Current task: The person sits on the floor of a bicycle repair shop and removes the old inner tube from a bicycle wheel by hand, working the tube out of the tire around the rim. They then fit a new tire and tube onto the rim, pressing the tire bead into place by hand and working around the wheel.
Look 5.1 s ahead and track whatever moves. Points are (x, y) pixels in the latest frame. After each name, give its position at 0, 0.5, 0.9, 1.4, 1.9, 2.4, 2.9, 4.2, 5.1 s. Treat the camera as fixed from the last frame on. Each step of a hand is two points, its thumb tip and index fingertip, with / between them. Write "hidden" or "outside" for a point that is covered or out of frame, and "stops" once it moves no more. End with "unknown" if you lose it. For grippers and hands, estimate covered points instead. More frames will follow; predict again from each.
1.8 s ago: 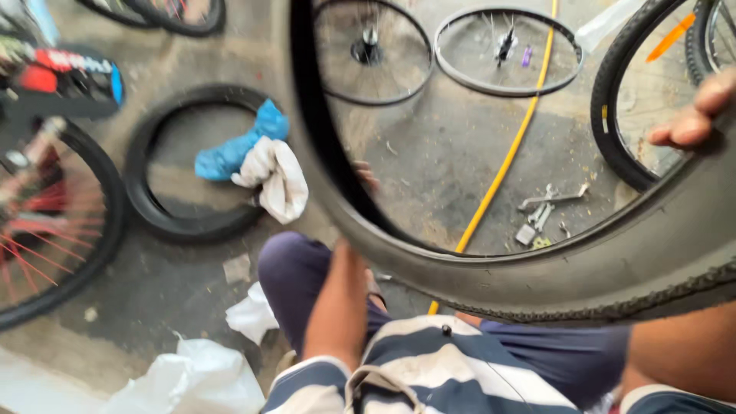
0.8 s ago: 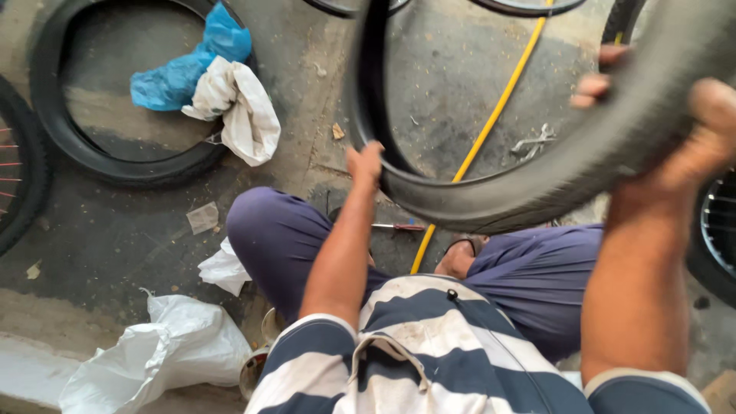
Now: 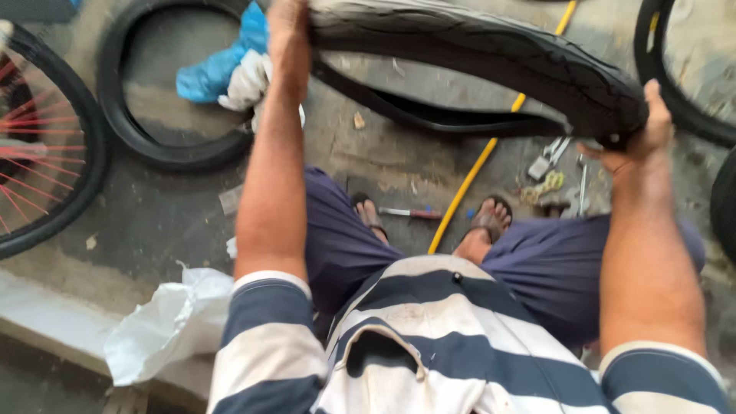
black Ralson bicycle tire: (471, 58) (435, 118) (519, 140) (581, 187) (595, 99) (615, 129) (551, 38) (535, 122) (573, 170)
spoked bicycle wheel rim with black hub: outside outside outside outside outside outside outside (419, 52) hidden
left hand: outside (214, 9)/outside outside (406, 38)/(374, 21) (361, 9)/(350, 28) outside/(332, 3) outside (429, 85)/(413, 49) unknown
right hand: (664, 86)/(609, 81) (681, 103)/(692, 56) outside (684, 153)/(684, 100) (581, 158)/(618, 114) (591, 198)/(629, 163) (536, 144)/(549, 91) (544, 119)/(538, 79) (595, 144)/(599, 126)

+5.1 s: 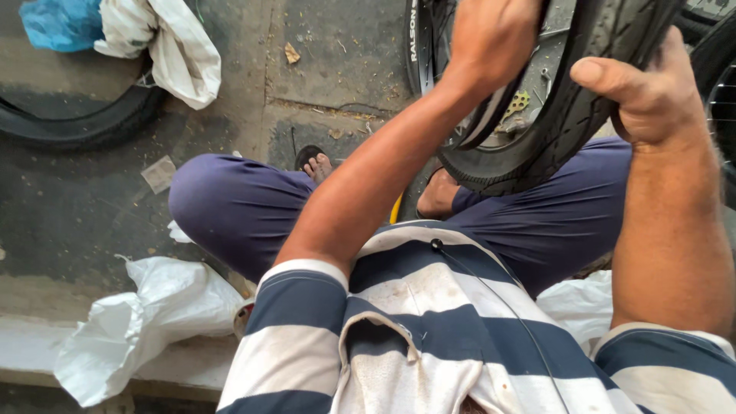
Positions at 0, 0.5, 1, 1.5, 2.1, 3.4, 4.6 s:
black Ralson bicycle tire: (552, 103) (554, 109) (547, 90) (584, 10) outside outside outside
spoked bicycle wheel rim with black hub: hidden hidden (445, 62) outside outside outside outside
right hand: (581, 69)/(584, 43) (603, 84)/(584, 47) (619, 45)/(585, 10) (627, 52)/(576, 6) outside outside outside

